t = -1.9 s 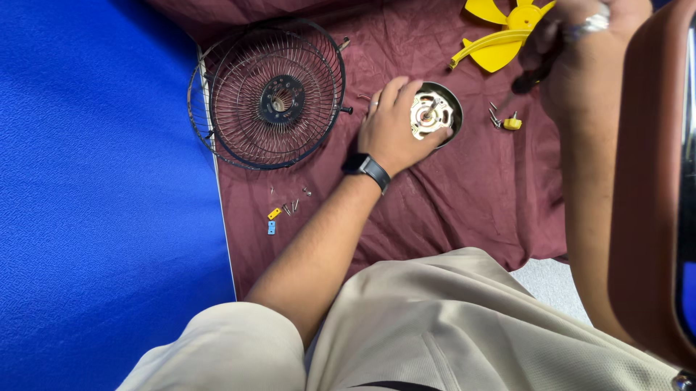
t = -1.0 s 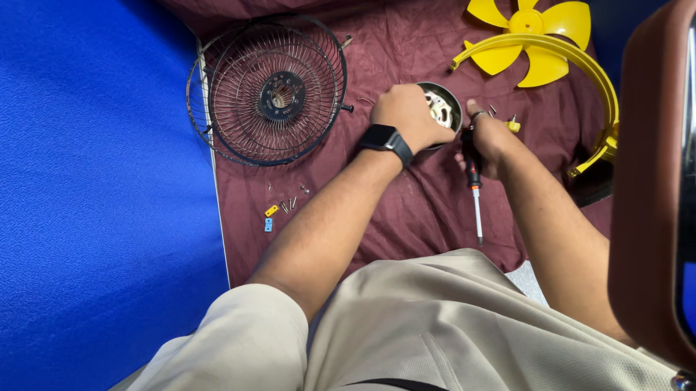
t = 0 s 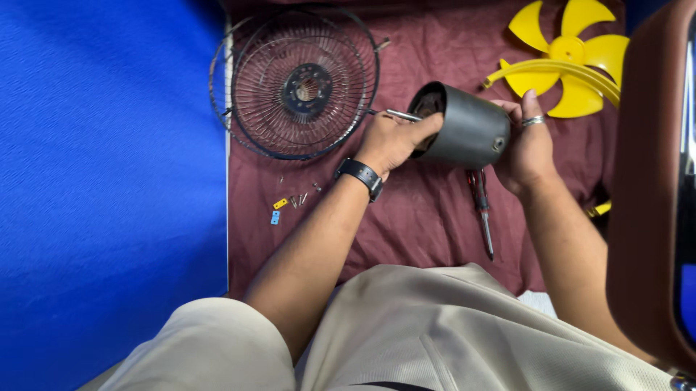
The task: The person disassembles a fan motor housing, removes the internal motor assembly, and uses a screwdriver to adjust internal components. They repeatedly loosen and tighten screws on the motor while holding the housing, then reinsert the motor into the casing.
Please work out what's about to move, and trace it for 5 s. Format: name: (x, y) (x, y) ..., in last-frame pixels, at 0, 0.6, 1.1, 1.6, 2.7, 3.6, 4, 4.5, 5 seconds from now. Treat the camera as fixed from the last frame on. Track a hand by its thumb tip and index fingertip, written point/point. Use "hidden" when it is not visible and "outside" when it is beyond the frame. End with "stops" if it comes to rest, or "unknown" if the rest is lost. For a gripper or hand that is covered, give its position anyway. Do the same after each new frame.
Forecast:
black fan motor housing with motor: (461, 126) (460, 127) (492, 118) (479, 128) (482, 110) (485, 102) (480, 118) (480, 101) (471, 86)
left hand: (440, 119)/(432, 134) (437, 135)/(430, 129) (467, 131)/(457, 117) (455, 144)/(446, 128) (433, 86)/(467, 101) (479, 89)/(490, 97) (480, 127)/(478, 94) (473, 158)/(434, 52) (481, 151)/(419, 40)
right hand: (534, 92)/(484, 103) (505, 88)/(463, 108) (539, 83)/(495, 91) (521, 91)/(488, 99) (490, 115)/(519, 45) (526, 82)/(494, 74) (515, 116)/(515, 72) (522, 148)/(540, 56) (529, 116)/(548, 112)

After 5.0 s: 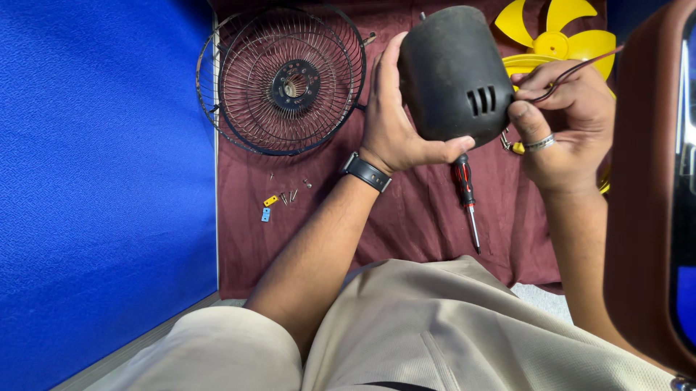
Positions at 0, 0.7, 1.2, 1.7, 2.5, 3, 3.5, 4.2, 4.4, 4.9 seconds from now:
black fan motor housing with motor: (455, 78) (483, 55) (490, 60) (489, 74) (452, 132) (449, 129) (441, 126) (435, 122) stops
red and black screwdriver: (468, 200) (468, 200) (468, 200) (468, 200) (468, 200) (468, 200) (468, 200) (471, 188) (471, 187) (539, 97)
left hand: (465, 144)/(402, 32) (481, 123)/outside (489, 134)/outside (459, 8)/(471, 24) (460, 94)/(449, 108) (450, 108)/(440, 118) (442, 121)/(441, 117) (449, 165)/(410, 84) (449, 156)/(411, 78) (440, 161)/(410, 73)
right hand: (510, 107)/(529, 103) (598, 116)/(583, 61) (565, 64)/(493, 43) (532, 99)/(494, 54) (450, 152)/(452, 78) (437, 161)/(449, 90) (420, 162)/(458, 91) (464, 160)/(487, 158) (450, 172)/(473, 160) (561, 73)/(574, 67)

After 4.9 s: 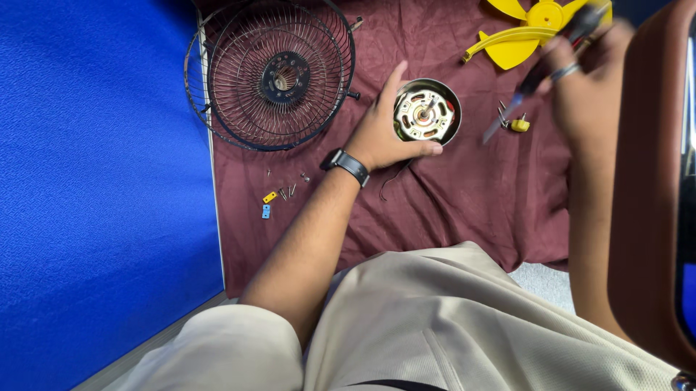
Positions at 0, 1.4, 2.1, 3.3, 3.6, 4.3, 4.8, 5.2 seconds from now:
black fan motor housing with motor: (426, 114) (428, 122) (429, 123) (433, 123) (430, 124) (427, 130) stops
red and black screwdriver: (533, 80) (439, 72) (425, 64) (428, 72) (424, 74) (417, 89) (420, 89) (432, 84)
left hand: (436, 152)/(401, 63) (436, 152)/(414, 81) (436, 153)/(414, 83) (460, 125)/(418, 77) (448, 136)/(417, 80) (436, 127)/(422, 93) stops
right hand: (557, 52)/(571, 45) (458, 70)/(492, 20) (454, 36)/(465, 0) (432, 42)/outside (429, 40)/(455, 16) (421, 59)/(435, 28) (446, 61)/(443, 17) (442, 34)/outside

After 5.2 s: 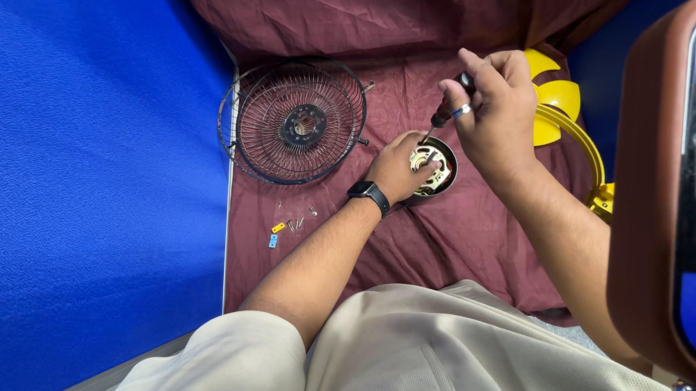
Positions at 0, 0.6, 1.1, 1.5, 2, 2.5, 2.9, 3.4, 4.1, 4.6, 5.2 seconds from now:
red and black screwdriver: (442, 115) (432, 116) (434, 117) (434, 119) (435, 111) (443, 102) stops
left hand: (437, 164)/(423, 133) (438, 166)/(421, 133) (444, 166)/(420, 131) (444, 166)/(421, 131) (431, 122)/(438, 106) (455, 120)/(430, 102) (455, 119)/(457, 105) (456, 118)/(452, 100) (458, 121)/(452, 99) (459, 118)/(456, 95) (454, 119)/(456, 97)
right hand: (445, 84)/(460, 52) (447, 90)/(446, 71) (458, 105)/(448, 77) (450, 95)/(445, 79) (439, 95)/(444, 80) (441, 80)/(465, 66) (460, 96)/(459, 44) (443, 100)/(456, 56) (443, 86)/(458, 44) (446, 95)/(460, 35) (457, 97)/(461, 30)

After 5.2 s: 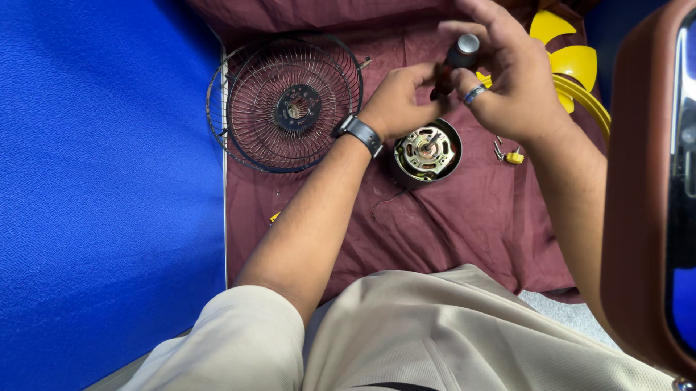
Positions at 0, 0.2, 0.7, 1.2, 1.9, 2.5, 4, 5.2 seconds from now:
left hand: (456, 101)/(459, 78) (453, 101)/(452, 79) (456, 100)/(449, 83) (453, 99)/(458, 75) (403, 86)/(414, 66) (410, 99)/(420, 82) (435, 92)/(454, 54) (459, 97)/(461, 53)
right hand: (459, 78)/(463, 2) (442, 74)/(475, 13) (455, 79)/(477, 9) (465, 80)/(449, 28) (466, 70)/outside (461, 74)/(480, 16) (472, 82)/(472, 38) (473, 59)/(458, 28)

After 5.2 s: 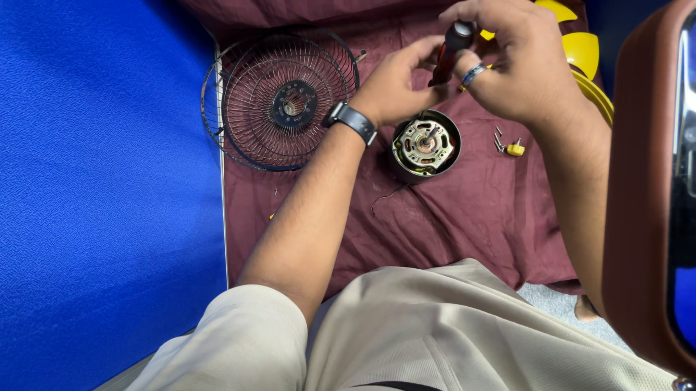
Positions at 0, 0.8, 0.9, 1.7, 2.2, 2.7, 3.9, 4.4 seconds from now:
red and black screwdriver: (439, 78) (450, 79) (449, 76) (459, 78) (458, 82) (456, 82) (416, 110) (417, 100)
left hand: (454, 90)/(455, 44) (451, 101)/(443, 79) (455, 99)/(446, 74) (407, 94)/(419, 76) (417, 132)/(422, 99) (419, 141)/(429, 116) (410, 163)/(396, 123) (401, 142)/(405, 114)
right hand: (466, 51)/(449, 19) (459, 49)/(473, 17) (440, 59)/(465, 26) (475, 57)/(494, 23) (472, 69)/(492, 29) (474, 65)/(494, 28) (420, 108)/(422, 66) (422, 95)/(420, 47)

